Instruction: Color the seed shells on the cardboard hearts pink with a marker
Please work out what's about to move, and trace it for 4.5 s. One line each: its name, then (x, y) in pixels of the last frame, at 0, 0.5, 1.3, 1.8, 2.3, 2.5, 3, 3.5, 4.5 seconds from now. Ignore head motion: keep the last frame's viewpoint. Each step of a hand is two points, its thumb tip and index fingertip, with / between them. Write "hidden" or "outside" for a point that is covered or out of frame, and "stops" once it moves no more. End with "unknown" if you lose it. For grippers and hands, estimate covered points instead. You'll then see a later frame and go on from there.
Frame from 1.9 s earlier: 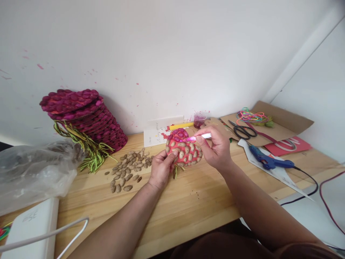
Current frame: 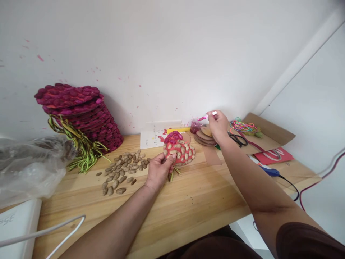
white marker with pink tip: (206, 116) (197, 140) (195, 146) stops
right hand: (209, 112)/(207, 116) (200, 138)/(199, 138) (195, 146)/(193, 145) (194, 146)/(192, 145) (194, 146)/(193, 145) (195, 145)/(194, 145) (196, 145)/(195, 145) (196, 145)/(196, 145) (194, 147)/(193, 147)

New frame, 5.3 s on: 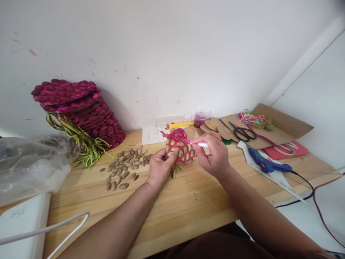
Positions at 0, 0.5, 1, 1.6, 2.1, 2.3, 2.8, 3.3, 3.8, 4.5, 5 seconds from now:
white marker with pink tip: (197, 143) (196, 144) (197, 142) (197, 141) (201, 139) (199, 139) (201, 140) (199, 140) (200, 139) (201, 138) (202, 138)
right hand: (194, 144)/(193, 145) (195, 145)/(193, 145) (197, 143)/(195, 143) (198, 141)/(197, 141) (201, 139)/(199, 140) (201, 139)/(199, 140) (201, 140)/(199, 141) (200, 140)/(198, 141) (200, 140)/(199, 140) (202, 138)/(201, 138) (204, 135)/(203, 135)

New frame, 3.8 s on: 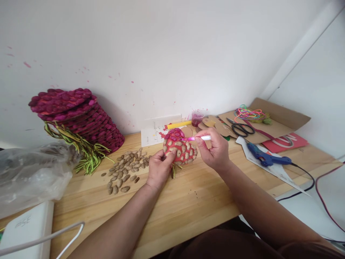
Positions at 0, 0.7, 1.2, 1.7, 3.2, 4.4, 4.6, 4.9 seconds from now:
right hand: (196, 138)/(195, 139) (198, 136)/(197, 137) (201, 133)/(199, 133) (202, 132)/(200, 132) (204, 128)/(202, 131) (199, 137)/(197, 138) stops

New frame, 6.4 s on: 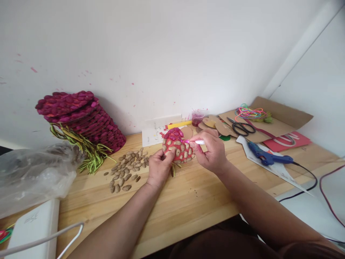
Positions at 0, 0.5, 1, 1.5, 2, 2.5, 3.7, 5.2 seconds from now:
red cardboard heart covered with seed shells: (178, 146) (178, 146) (180, 146) (180, 146) (184, 145) (195, 152) (191, 151) (183, 148)
white marker with pink tip: (194, 142) (200, 134) (195, 133) (197, 133) (202, 133) (202, 135) (202, 110) (203, 126)
left hand: (177, 149)/(175, 152) (176, 148)/(173, 156) (179, 150)/(174, 155) (181, 151)/(176, 157) (185, 156)/(181, 156) (192, 164)/(189, 162) (188, 159)/(186, 158) (184, 153)/(177, 155)
right hand: (193, 142)/(192, 144) (202, 131)/(202, 132) (199, 127)/(200, 132) (199, 130)/(201, 134) (206, 129)/(206, 132) (203, 130)/(204, 134) (199, 109)/(201, 112) (206, 119)/(203, 123)

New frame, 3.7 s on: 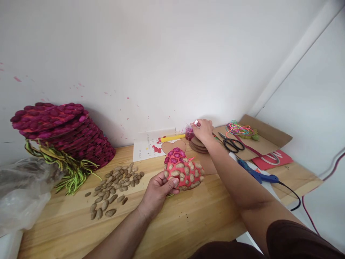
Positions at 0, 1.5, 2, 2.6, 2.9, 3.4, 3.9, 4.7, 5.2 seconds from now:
red cardboard heart covered with seed shells: (183, 170) (175, 166) (173, 166) stops
white marker with pink tip: (195, 124) (196, 147) (192, 151) stops
left hand: (180, 179)/(178, 176) (176, 173)/(169, 174) (175, 172)/(167, 174) (174, 173)/(167, 173) (174, 172)/(167, 173) (173, 172)/(167, 173) (173, 172)/(166, 175) stops
right hand: (192, 124)/(194, 126) (198, 141)/(196, 144) (193, 147)/(191, 150) (192, 149)/(190, 152) (193, 149)/(191, 152) (191, 152)/(190, 153) (191, 151)/(190, 153) stops

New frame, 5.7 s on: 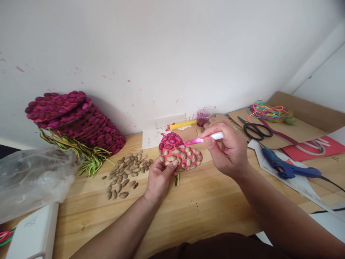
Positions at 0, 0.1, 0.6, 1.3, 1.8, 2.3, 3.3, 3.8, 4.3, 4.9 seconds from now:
right hand: (204, 138)/(202, 140) (204, 139)/(202, 140) (203, 140)/(200, 141) (206, 135)/(202, 135) (204, 135)/(202, 136) (203, 137)/(201, 139) (201, 140)/(198, 141) (201, 141)/(197, 141) (200, 140)/(197, 141) (198, 142)/(196, 143)

